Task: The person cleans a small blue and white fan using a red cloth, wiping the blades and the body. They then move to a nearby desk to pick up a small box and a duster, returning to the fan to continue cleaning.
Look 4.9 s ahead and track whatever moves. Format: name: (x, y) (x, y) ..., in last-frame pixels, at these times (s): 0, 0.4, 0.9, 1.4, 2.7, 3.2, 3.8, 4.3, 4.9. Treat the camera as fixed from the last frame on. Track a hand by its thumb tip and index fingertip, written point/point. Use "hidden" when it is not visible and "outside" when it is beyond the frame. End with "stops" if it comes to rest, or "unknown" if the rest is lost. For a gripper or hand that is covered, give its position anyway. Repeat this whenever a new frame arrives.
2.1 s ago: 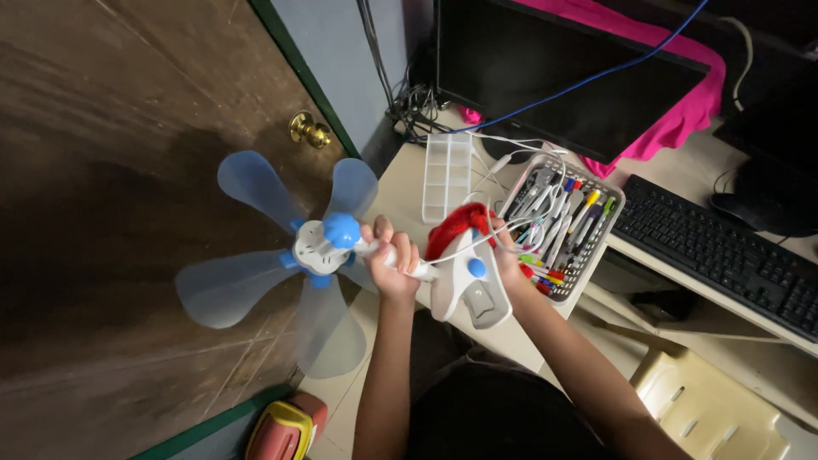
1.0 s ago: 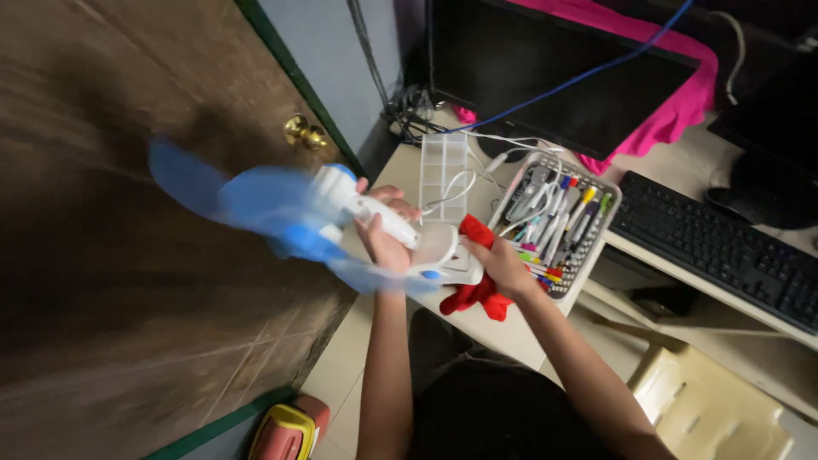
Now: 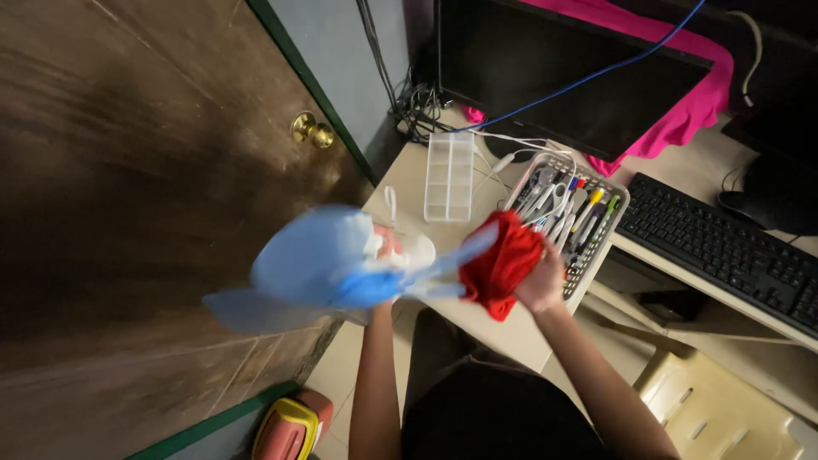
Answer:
small blue and white fan: (358, 256) (343, 290) (345, 276) (337, 251) (389, 189) (404, 187) (405, 179) stops
red cloth: (501, 263) (489, 243) (471, 271) (491, 274) (477, 265) (478, 268) (484, 273) (516, 252) (468, 249)
white fan power cord: (543, 211) (543, 211) (482, 225) (471, 232) (468, 189) (479, 195) (482, 211) (474, 249) (453, 265)
left hand: (393, 242)/(388, 239) (399, 275)/(395, 279) (405, 271)/(400, 278) (383, 239)/(382, 243) (422, 221)/(418, 206) (425, 224)/(419, 214) (437, 261)/(436, 254) (457, 264)/(458, 267) (465, 279)/(461, 277)
right hand: (544, 239)/(517, 229) (517, 232)/(504, 195) (428, 293)/(427, 286) (501, 255)/(501, 253) (487, 248)/(494, 249) (485, 255)/(489, 248) (489, 263)/(489, 259) (545, 244)/(525, 235) (432, 228)/(443, 220)

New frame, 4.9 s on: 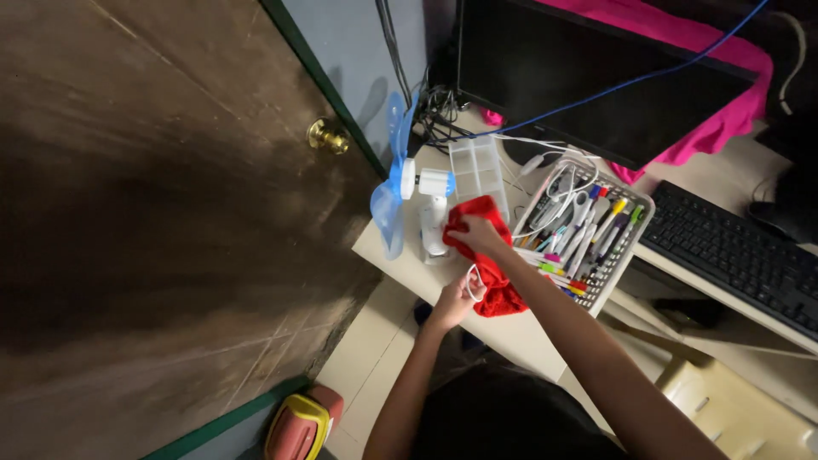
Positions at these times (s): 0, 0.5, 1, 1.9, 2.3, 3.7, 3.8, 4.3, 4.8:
red cloth: (486, 256) (487, 284) (503, 295) (532, 274) (501, 287) (520, 288) (514, 280) (498, 279) (502, 285)
white fan power cord: (476, 281) (465, 291) (487, 265) (490, 264) (495, 251) (492, 264) (489, 268) (484, 277) (485, 249)
left hand: (483, 288)/(479, 286) (440, 229)/(444, 227) (441, 227)/(446, 227) (475, 242)/(477, 245) (483, 242)/(484, 246) (469, 213)/(470, 225) (474, 224)/(472, 230) (492, 239)/(485, 245) (483, 229)/(475, 235)
right hand: (449, 234)/(460, 226) (463, 250)/(455, 255) (502, 290)/(499, 289) (531, 280)/(531, 248) (500, 272)/(497, 262) (528, 298)/(526, 276) (542, 281)/(536, 264) (505, 256)/(489, 262) (495, 273)/(482, 276)

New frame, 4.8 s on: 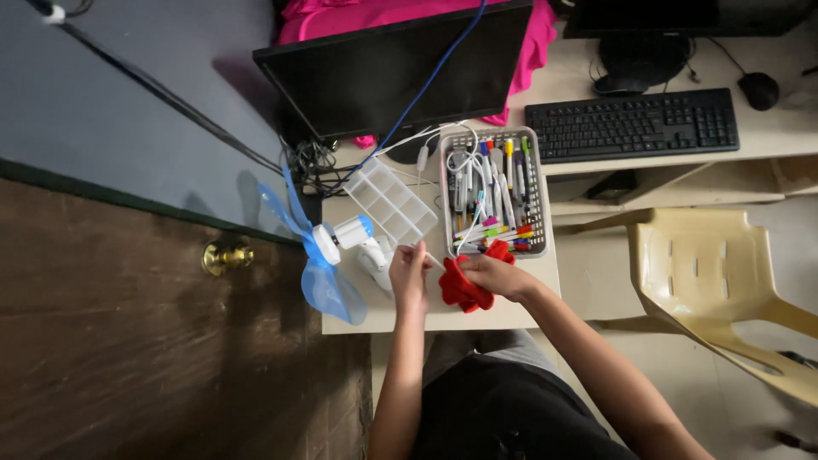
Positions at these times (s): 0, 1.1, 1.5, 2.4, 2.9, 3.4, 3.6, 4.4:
red cloth: (469, 281) (486, 273) (491, 271) (488, 273) (489, 276) (498, 265) (503, 257) (523, 235)
white fan power cord: (436, 261) (458, 261) (440, 252) (441, 256) (441, 258) (468, 250) (465, 241) (485, 224)
left hand: (422, 245)/(419, 254) (446, 248)/(469, 252) (367, 246)/(387, 251) (379, 248)/(400, 242) (449, 262)/(459, 243) (435, 244)/(451, 247) (417, 240)/(433, 241) (505, 223)/(500, 216)
right hand: (457, 276)/(449, 285) (482, 272)/(485, 269) (498, 256)/(492, 255) (496, 265)/(493, 263) (490, 275)/(486, 269) (500, 255)/(496, 256) (513, 243)/(507, 246) (530, 226)/(523, 223)

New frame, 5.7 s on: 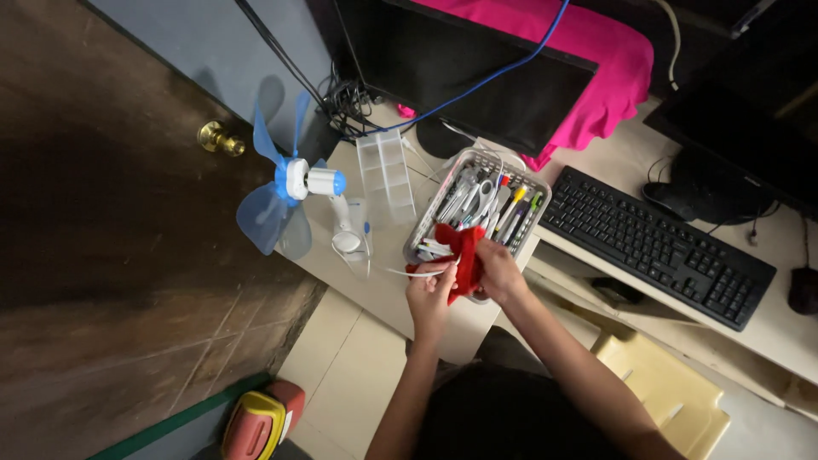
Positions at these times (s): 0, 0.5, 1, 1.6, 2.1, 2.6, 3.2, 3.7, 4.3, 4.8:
white fan power cord: (435, 271) (460, 266) (462, 261) (449, 260) (452, 259) (464, 257) (467, 250) (455, 242) (466, 253) (447, 274)
left hand: (451, 267)/(448, 265) (441, 271)/(446, 269) (463, 273)/(459, 261) (448, 267)/(444, 269) (441, 268)/(429, 292) (440, 277)/(435, 291) (467, 264)/(470, 268) (453, 255)/(443, 264) (440, 275)/(431, 279) (456, 265)/(456, 271)
right hand: (472, 242)/(460, 242) (504, 222)/(494, 221) (482, 242)/(472, 236) (467, 244)/(466, 240) (486, 228)/(480, 221) (507, 220)/(501, 211) (488, 252)/(480, 243) (485, 226)/(477, 217) (508, 221)/(500, 219) (478, 238)/(474, 228)

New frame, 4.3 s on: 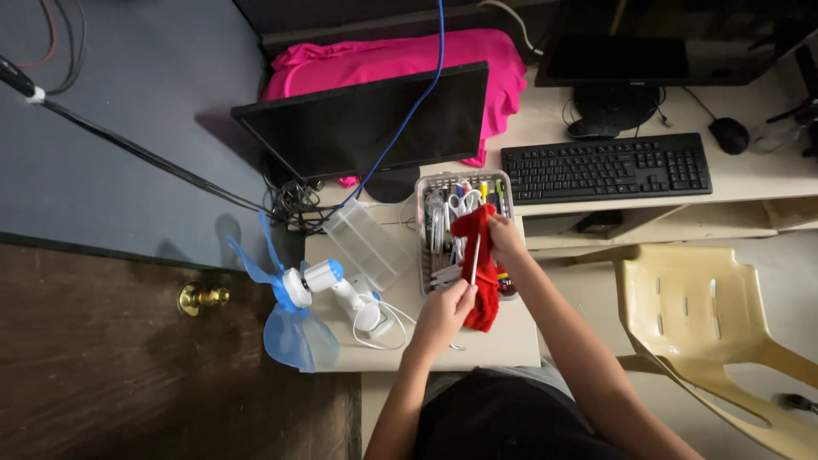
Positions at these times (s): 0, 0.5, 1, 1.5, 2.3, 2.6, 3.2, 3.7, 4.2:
red cloth: (478, 264) (476, 271) (482, 264) (484, 265) (477, 287) (482, 287) (481, 288) (476, 303) (478, 294)
white fan power cord: (476, 261) (473, 287) (478, 253) (475, 267) (458, 249) (460, 243) (476, 243) (465, 256) (470, 262)
left hand: (473, 288)/(467, 297) (477, 274)/(479, 280) (479, 265)/(474, 284) (465, 259)/(470, 259) (437, 209)/(439, 217) (406, 201)/(412, 213) (475, 243)/(472, 216) (469, 220)/(454, 216) (450, 244)/(457, 250)
right hand: (488, 217)/(481, 219) (478, 242)/(468, 237) (488, 215)/(480, 210) (494, 217)/(490, 217) (486, 278)/(490, 267) (504, 283)/(506, 272) (494, 264)/(484, 258) (483, 304)/(474, 297) (488, 267)/(478, 264)

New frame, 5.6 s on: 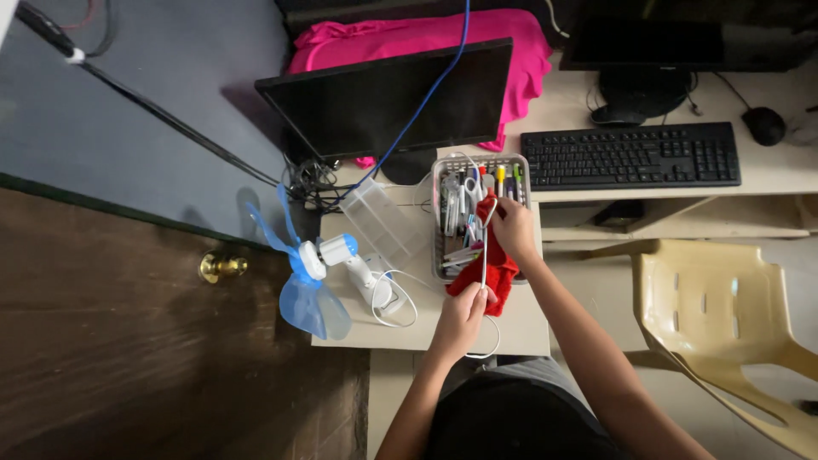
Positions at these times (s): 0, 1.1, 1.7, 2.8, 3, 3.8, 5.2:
red cloth: (488, 262) (500, 265) (493, 260) (502, 261) (509, 251) (509, 241) (498, 233)
white fan power cord: (484, 256) (488, 231) (487, 249) (502, 244) (498, 252) (482, 219) (501, 216)
left hand: (484, 290)/(489, 300) (492, 259)/(486, 242) (491, 265)/(481, 269) (452, 219)/(471, 231) (430, 205)/(446, 208) (515, 229)/(506, 230) (517, 230)/(508, 235)
right hand: (492, 210)/(494, 204) (497, 228)/(490, 233) (493, 217)/(488, 219) (537, 221)/(524, 222) (550, 210)/(538, 209) (515, 211)/(503, 210) (505, 200)/(485, 210)

